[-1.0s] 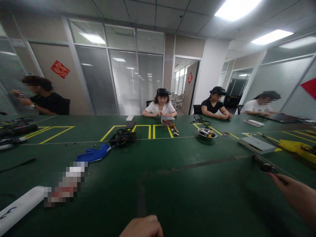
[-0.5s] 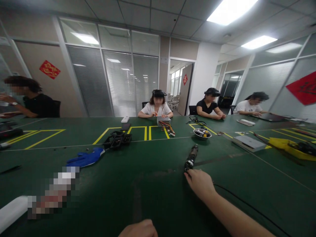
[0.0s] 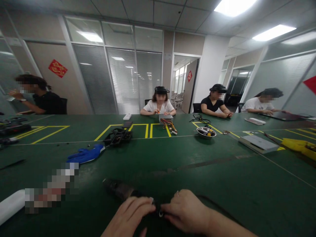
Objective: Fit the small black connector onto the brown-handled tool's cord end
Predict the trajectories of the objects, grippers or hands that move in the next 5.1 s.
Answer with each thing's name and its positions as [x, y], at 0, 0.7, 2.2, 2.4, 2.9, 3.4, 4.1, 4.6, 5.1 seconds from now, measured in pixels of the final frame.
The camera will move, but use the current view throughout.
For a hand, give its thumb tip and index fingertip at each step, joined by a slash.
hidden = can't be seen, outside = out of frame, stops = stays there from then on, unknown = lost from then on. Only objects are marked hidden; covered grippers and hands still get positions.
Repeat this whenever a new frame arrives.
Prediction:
brown-handled electric screwdriver: [127, 192] [128, 200] [127, 195] [128, 195] [128, 194] [126, 197] [125, 197] [125, 197] [126, 199]
black cord with small connector: [215, 204] [191, 201] [181, 198] [179, 200] [179, 197] [182, 194] [175, 203] [174, 216] [173, 226]
left hand: [145, 230]/[155, 210] [152, 206]/[153, 192] [163, 207]/[165, 199] [162, 205]/[163, 199] [164, 205]/[167, 202] [164, 205]/[164, 203] [163, 207]/[163, 201] [161, 212]/[163, 208] [160, 217]/[163, 213]
right hand: [166, 218]/[161, 210] [202, 188]/[196, 175] [179, 184]/[176, 181] [178, 186]/[174, 185] [183, 183]/[176, 173] [187, 194]/[189, 195] [176, 201]/[172, 195] [174, 215]/[169, 217] [177, 224]/[171, 232]

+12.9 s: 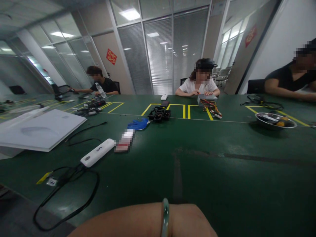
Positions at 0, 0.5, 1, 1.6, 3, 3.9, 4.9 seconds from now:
brown-handled electric screwdriver: hidden hidden [247, 155] [178, 169] stops
black cord with small connector: hidden hidden hidden [259, 198] [277, 231] [246, 196] [218, 220]

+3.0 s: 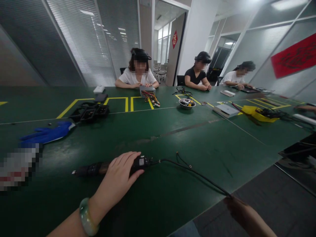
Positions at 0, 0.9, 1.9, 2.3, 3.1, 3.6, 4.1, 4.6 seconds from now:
black cord with small connector: [190, 169] [173, 159] [151, 189] [154, 166] [149, 167] [147, 195] [146, 177] [146, 179]
left hand: [141, 170]/[140, 154] [154, 160]/[151, 160] [142, 174]/[143, 173] [142, 174]/[145, 172] [142, 174]/[142, 174] [139, 177]/[142, 173] [138, 177]/[141, 175] [138, 177]/[141, 175]
right hand: [226, 199]/[221, 203] [174, 159]/[181, 161] [152, 195]/[156, 197] [153, 164]/[156, 168] [144, 163]/[146, 167] [147, 195]/[150, 197] [148, 172]/[150, 172] [150, 174]/[148, 175]

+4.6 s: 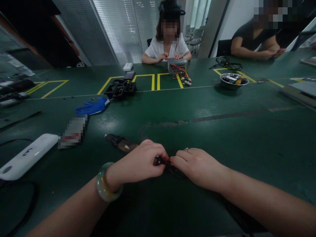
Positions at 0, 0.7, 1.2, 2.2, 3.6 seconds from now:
right hand: [178, 165]/[175, 166] [176, 164]/[176, 166] [173, 166]/[173, 166] [170, 170]/[171, 169] [168, 189]/[170, 168]

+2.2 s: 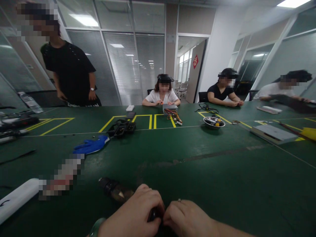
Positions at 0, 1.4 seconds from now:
right hand: [166, 223]/[167, 222] outside/[167, 220]

